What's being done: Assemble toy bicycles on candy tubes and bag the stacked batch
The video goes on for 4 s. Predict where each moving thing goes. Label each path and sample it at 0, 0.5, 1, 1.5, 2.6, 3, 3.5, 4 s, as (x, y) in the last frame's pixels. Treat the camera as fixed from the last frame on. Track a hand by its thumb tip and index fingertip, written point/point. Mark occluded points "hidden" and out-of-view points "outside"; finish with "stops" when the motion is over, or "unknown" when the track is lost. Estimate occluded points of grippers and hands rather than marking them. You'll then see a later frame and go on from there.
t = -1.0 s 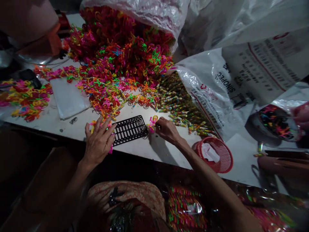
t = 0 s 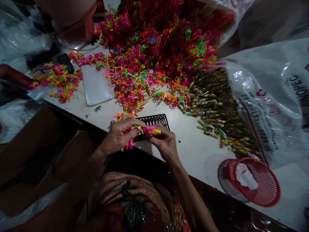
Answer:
pink and yellow toy bicycle on candy tube: (149, 130) (143, 134) (135, 145) hidden hidden hidden hidden hidden
left hand: (143, 129)/(150, 128) (138, 129)/(142, 117) (137, 131)/(147, 124) (139, 128)/(142, 114) (138, 126)/(142, 111) (137, 131)/(142, 118) stops
right hand: (144, 133)/(144, 133) (137, 134)/(140, 137) (137, 141)/(134, 138) (178, 110)/(176, 111) (139, 122)/(135, 120) (161, 99)/(161, 95) (171, 106)/(171, 102) (184, 112)/(186, 112)

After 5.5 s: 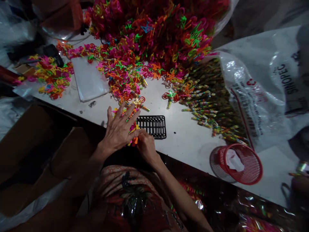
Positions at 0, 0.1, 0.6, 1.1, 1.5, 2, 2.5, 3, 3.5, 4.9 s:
orange and yellow toy bicycle on candy tube: (135, 136) (140, 133) (141, 133) (134, 140) (132, 142) (134, 143) (133, 143) (134, 141) (135, 141) hidden
green and red toy bicycle on candy tube: (170, 98) (170, 98) (170, 98) (170, 98) (164, 106) (145, 119) (142, 119) (138, 118) (140, 117) hidden
yellow and red toy bicycle on candy tube: (141, 103) (141, 103) (141, 103) (141, 103) (141, 103) (141, 103) (138, 102) (153, 115) (154, 126) hidden
left hand: (140, 128)/(140, 112) (139, 126)/(140, 111) (137, 125)/(140, 111) (140, 128)/(141, 112) (137, 130)/(139, 114) (137, 130)/(141, 112) (137, 130)/(141, 116) (138, 127)/(142, 113) (139, 127)/(144, 113) (141, 128)/(147, 117)
right hand: (138, 139)/(135, 141) (137, 137)/(137, 141) (138, 136)/(137, 141) (164, 107)/(163, 109) (162, 114)/(163, 113) (138, 122)/(135, 121) (145, 106)/(146, 105) (153, 125)/(151, 123) (146, 131)/(150, 133) (180, 98)/(179, 94)

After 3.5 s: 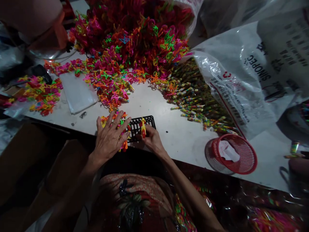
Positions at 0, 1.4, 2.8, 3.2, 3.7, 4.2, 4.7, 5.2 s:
orange and red toy bicycle on candy tube: hidden (168, 88) (145, 110) (129, 115) hidden hidden hidden hidden
pink toy bicycle on candy tube: hidden hidden hidden hidden hidden hidden (140, 122) (128, 137)
left hand: (128, 132)/(131, 117) (130, 132)/(135, 121) (128, 131)/(130, 122) (129, 131)/(131, 114) (121, 132)/(122, 118) (123, 129)/(124, 115) (122, 129)/(124, 115) (124, 130)/(124, 115)
right hand: (136, 134)/(141, 135) (165, 98)/(164, 95) (140, 118)/(140, 117) (130, 120)/(128, 121) (139, 98)/(137, 96) (129, 93)/(125, 91) (131, 127)/(135, 130) (127, 136)/(126, 137)

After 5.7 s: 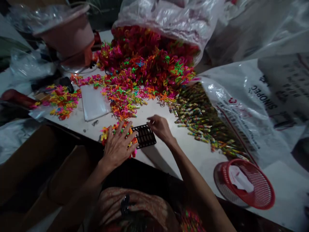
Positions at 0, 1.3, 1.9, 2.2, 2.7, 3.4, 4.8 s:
pink and red toy bicycle on candy tube: hidden (148, 135) (147, 141) (140, 143) (142, 148) (133, 154) hidden
left hand: (136, 142)/(137, 131) (135, 143)/(138, 129) (135, 143)/(138, 128) (135, 143)/(138, 128) (135, 144)/(138, 129) (135, 144)/(138, 133) (136, 135)/(136, 117)
right hand: (147, 123)/(144, 120) (147, 142)/(149, 142) (139, 143)/(140, 146) (137, 145)/(140, 148) (135, 146)/(141, 151) (136, 138)/(135, 138) (133, 127)/(135, 129)

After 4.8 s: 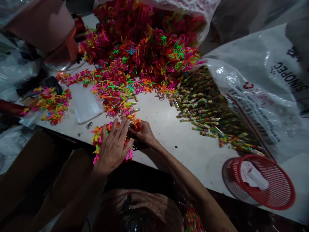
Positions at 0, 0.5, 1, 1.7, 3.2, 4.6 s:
pink toy bicycle on candy tube: hidden hidden (146, 119) (134, 125) hidden hidden
yellow and magenta toy bicycle on candy tube: hidden hidden hidden hidden (128, 107) (152, 136)
left hand: (131, 139)/(129, 119) (133, 139)/(133, 123) (131, 140)/(133, 137) (131, 141)/(133, 137) (133, 141)/(135, 128) (130, 141)/(136, 127)
right hand: (129, 128)/(131, 130) (131, 128)/(128, 129) (143, 124)/(144, 126) (132, 128)/(131, 129) (127, 112)/(128, 111) (142, 140)/(145, 141)

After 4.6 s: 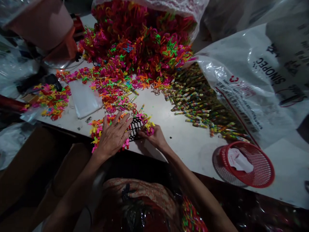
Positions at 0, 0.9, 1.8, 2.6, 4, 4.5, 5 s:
yellow and magenta toy bicycle on candy tube: (149, 127) (132, 140) (129, 144) hidden hidden hidden hidden
pink and yellow toy bicycle on candy tube: hidden hidden hidden hidden (148, 118) (139, 131) (132, 142)
right hand: (140, 131)/(143, 131) (129, 141)/(129, 138) (144, 124)/(142, 124) (130, 125)/(128, 122) (141, 124)/(144, 123) (133, 135)/(137, 136) (132, 144)/(131, 140)

